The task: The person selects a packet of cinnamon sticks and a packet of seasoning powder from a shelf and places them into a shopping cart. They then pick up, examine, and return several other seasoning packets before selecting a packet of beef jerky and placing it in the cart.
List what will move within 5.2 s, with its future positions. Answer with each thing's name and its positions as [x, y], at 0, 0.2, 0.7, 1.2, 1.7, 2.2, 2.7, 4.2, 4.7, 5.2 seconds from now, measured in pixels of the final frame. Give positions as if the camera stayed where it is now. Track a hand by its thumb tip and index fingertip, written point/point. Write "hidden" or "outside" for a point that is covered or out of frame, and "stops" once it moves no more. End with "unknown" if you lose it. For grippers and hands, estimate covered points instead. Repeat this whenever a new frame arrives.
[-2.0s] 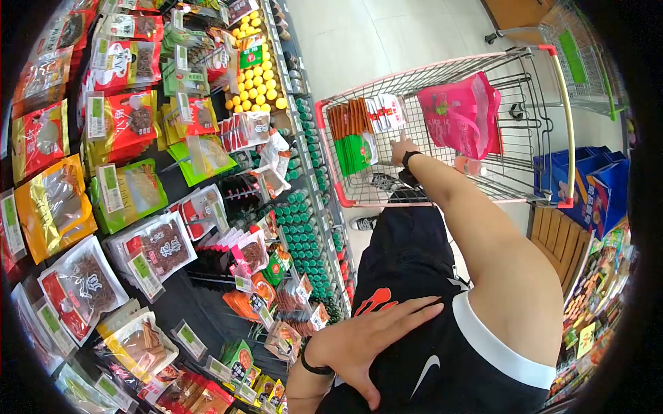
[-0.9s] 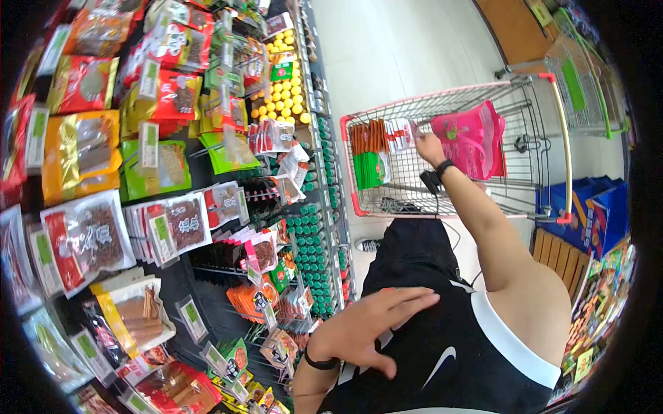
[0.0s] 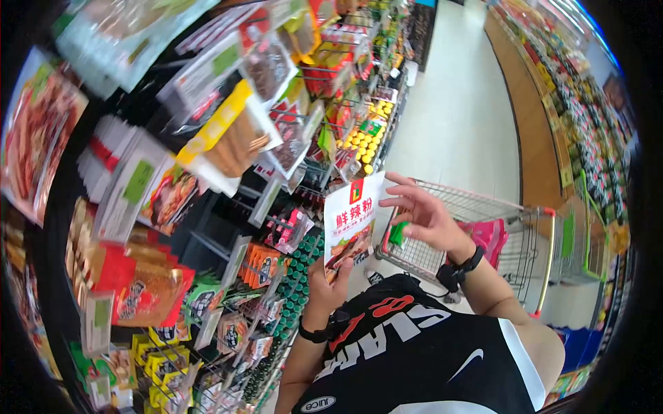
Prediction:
white seasoning powder packet: [350, 225] [348, 217] [336, 230] [254, 246] [217, 246] [196, 231] [177, 219] [160, 205] [154, 195] [154, 195]
clear plastic price tag holder: [129, 191] [129, 191] [129, 191] [129, 191] [129, 191] [91, 209] [93, 196] [128, 192] stops
left hand: [349, 261]/[346, 245] [334, 267]/[322, 239] [356, 293]/[322, 263] [269, 291]/[261, 270] [243, 285]/[223, 265] [222, 273]/[209, 250] [207, 255]/[193, 235] [302, 301]/[264, 290] [332, 294]/[313, 273] [408, 333]/[417, 292]
right hand: [401, 233]/[390, 191] [364, 304]/[339, 247] [345, 289]/[322, 261] [311, 278]/[290, 237] [224, 250]/[205, 148] [169, 256]/[114, 137] [187, 248]/[118, 149] [165, 243]/[148, 199] [271, 304]/[226, 287] [435, 185]/[428, 182]

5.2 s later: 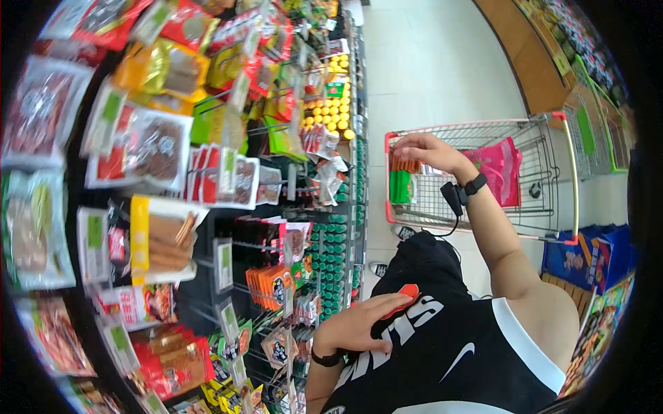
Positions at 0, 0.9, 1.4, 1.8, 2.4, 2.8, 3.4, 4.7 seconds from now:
white seasoning powder packet: hidden [431, 157] [443, 161] [432, 165] [440, 360] [439, 392] [406, 394] [284, 311]
left hand: [392, 355]/[407, 297] [442, 265]/[447, 228] [446, 249]/[437, 224] [449, 277]/[434, 260] [455, 366]/[443, 366] [456, 391]/[446, 390] [431, 393]/[421, 393] [329, 345]/[307, 341]
right hand: [404, 153]/[396, 150] [434, 175]/[432, 162] [439, 179]/[445, 174] [432, 171]/[436, 170] [434, 371]/[439, 363] [431, 400]/[426, 400] [438, 382]/[435, 377] [319, 307]/[308, 304]

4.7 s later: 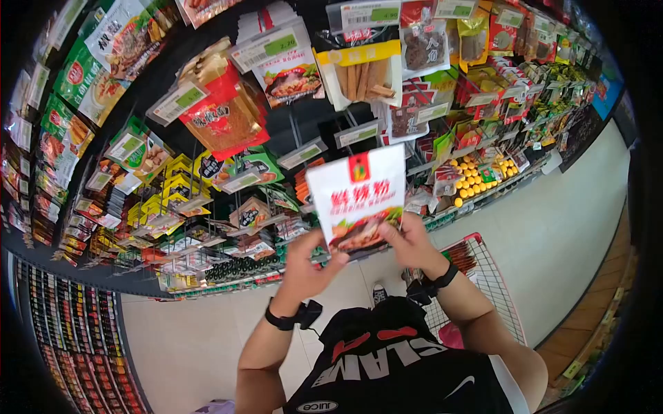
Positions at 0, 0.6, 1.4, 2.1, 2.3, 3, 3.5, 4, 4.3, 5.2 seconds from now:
white seasoning powder packet: [358, 201] [348, 135] [302, 88] [293, 79] [272, 76] [280, 63] stops
white seasoning powder packet: hidden hidden hidden hidden hidden hidden hidden hidden [486, 275] [466, 279]
clear plastic price tag holder: [269, 47] [269, 47] [260, 23] [275, 46] stops
left hand: [343, 253]/[336, 233] [270, 104]/[266, 78] [241, 99]/[228, 43] [278, 125]/[277, 66] [303, 140]/[308, 82] [319, 89]/[297, 53] [319, 81]/[305, 47] [325, 113]/[313, 72] [378, 247]/[391, 231] [407, 308]/[411, 296]
right hand: [380, 228]/[373, 219] [383, 172]/[376, 154] [326, 122]/[323, 114] [322, 110]/[331, 94] [321, 112]/[329, 89] [316, 137]/[318, 104] [361, 175]/[362, 176] [415, 204]/[413, 206] [423, 246]/[428, 244] [462, 286]/[471, 278]

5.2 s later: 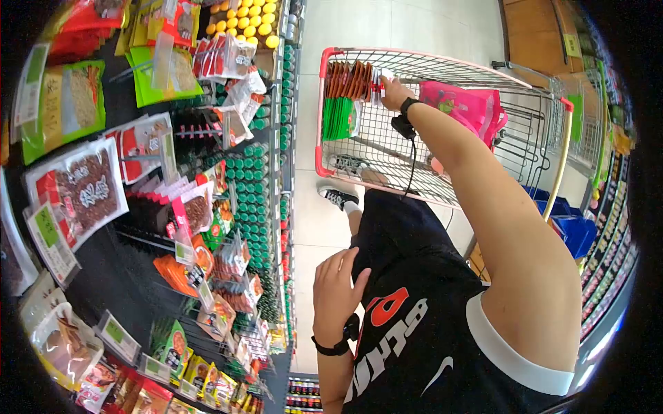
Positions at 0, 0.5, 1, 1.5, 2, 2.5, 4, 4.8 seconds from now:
white seasoning powder packet: [381, 88] [391, 92] [390, 245] [424, 407] [397, 379] [337, 378] [131, 388] [111, 412]
left hand: [367, 268]/[355, 250] [372, 278]/[359, 263] [409, 321]/[395, 314] [410, 373]/[391, 345] [400, 361]/[392, 356] [360, 349]/[353, 343] unknown
right hand: [386, 98]/[383, 78] [398, 109]/[401, 96] [392, 257]/[389, 236] [433, 397]/[408, 395] [391, 360]/[378, 356] [374, 348]/[366, 340] [163, 393]/[142, 379] [124, 413]/[110, 400]

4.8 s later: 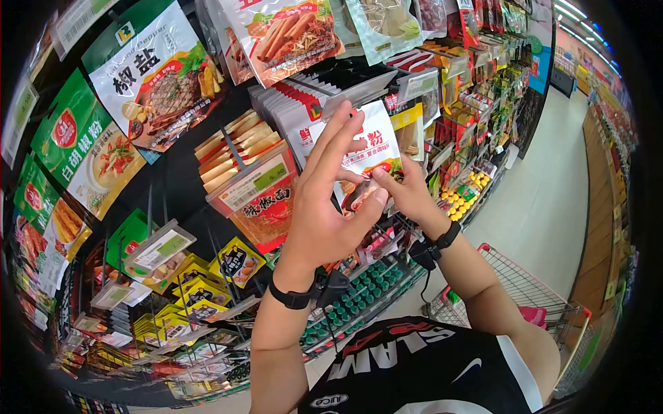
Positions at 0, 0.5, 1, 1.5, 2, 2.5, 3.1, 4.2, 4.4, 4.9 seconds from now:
white seasoning powder packet: [363, 153] [348, 153] [348, 160] [329, 153] [335, 147] stops
white seasoning powder packet: hidden hidden hidden hidden hidden [486, 290] [486, 290] [491, 290] [484, 298] [424, 306]
clear plastic price tag holder: [359, 93] [358, 103] [356, 117] stops
left hand: [377, 189]/[357, 115] [394, 195]/[378, 123] [419, 244]/[413, 177] [419, 328]/[436, 284] [417, 346]/[441, 316] [473, 332]/[476, 315] [513, 307]/[512, 295] [481, 324]/[481, 311] [460, 333]/[462, 318] [401, 319]/[402, 301]
right hand: [374, 170]/[371, 162] [368, 167]/[364, 164] [367, 171]/[376, 150] [343, 176]/[345, 138] [391, 220]/[384, 201] [469, 287]/[471, 281] [481, 300]/[486, 291] [486, 298]/[488, 300] [489, 294]/[488, 297] [441, 317]/[440, 317]

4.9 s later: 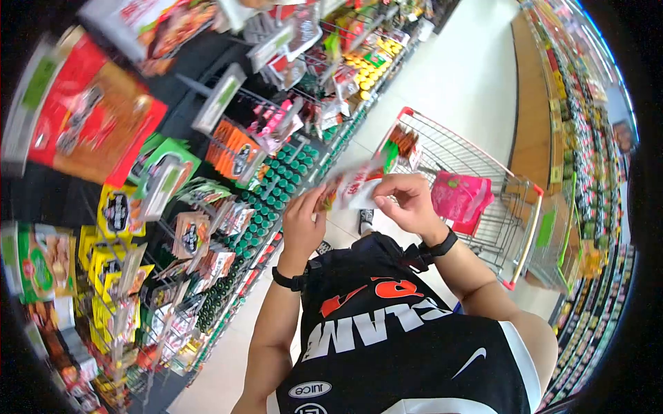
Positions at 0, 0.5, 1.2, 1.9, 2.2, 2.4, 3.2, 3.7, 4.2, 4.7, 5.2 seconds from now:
white seasoning powder packet: [350, 186] [297, 212] [280, 148] [221, 33] [191, 24] [182, 27] [164, 23] [166, 13] stops
left hand: [325, 209]/[320, 186] [288, 251]/[295, 234] [273, 211]/[273, 208] outside unknown
right hand: [376, 201]/[375, 200] [327, 226]/[320, 210] [310, 168]/[298, 153] [281, 53]/[260, 33] [254, 39]/[237, 21] [241, 38]/[226, 20] [205, 46]/[190, 4] [207, 62]/[183, 5] [283, 130]/[274, 91] [329, 217]/[322, 200] [376, 176]/[378, 175]

